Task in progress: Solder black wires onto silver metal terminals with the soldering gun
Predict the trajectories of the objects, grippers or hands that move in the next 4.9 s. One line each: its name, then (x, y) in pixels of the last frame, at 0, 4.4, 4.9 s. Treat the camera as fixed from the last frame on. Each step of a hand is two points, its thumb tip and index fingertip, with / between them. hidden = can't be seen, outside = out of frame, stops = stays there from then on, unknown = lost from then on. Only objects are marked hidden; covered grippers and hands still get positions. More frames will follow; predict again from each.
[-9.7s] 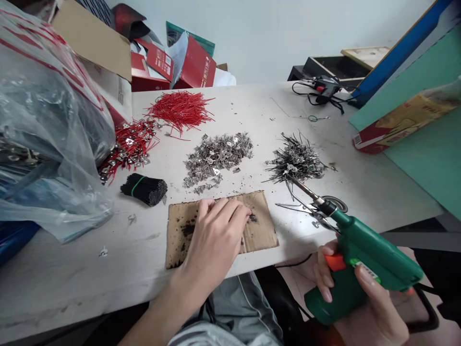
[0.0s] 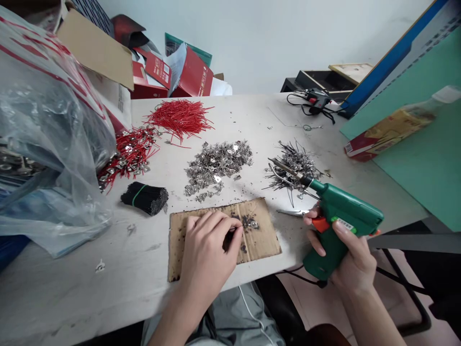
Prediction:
left hand: (238, 226)/(241, 232) (158, 201)/(155, 200) (157, 201)/(155, 204)

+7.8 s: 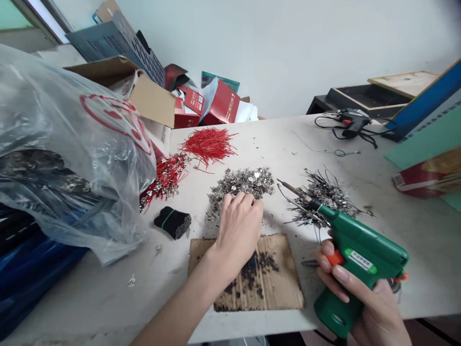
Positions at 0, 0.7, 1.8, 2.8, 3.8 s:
green soldering gun: (362, 250) (365, 249) (366, 253) (346, 299) (400, 312)
short black wire: hidden hidden hidden (283, 309) (274, 271)
left hand: (258, 212)/(259, 215) (273, 264)/(276, 260) (255, 276)/(256, 264) (265, 304)/(270, 319) (268, 272)/(269, 274)
right hand: (332, 263)/(330, 248) (336, 260)/(335, 248) (335, 263)/(336, 252) (301, 309)/(305, 284) (352, 307)/(349, 294)

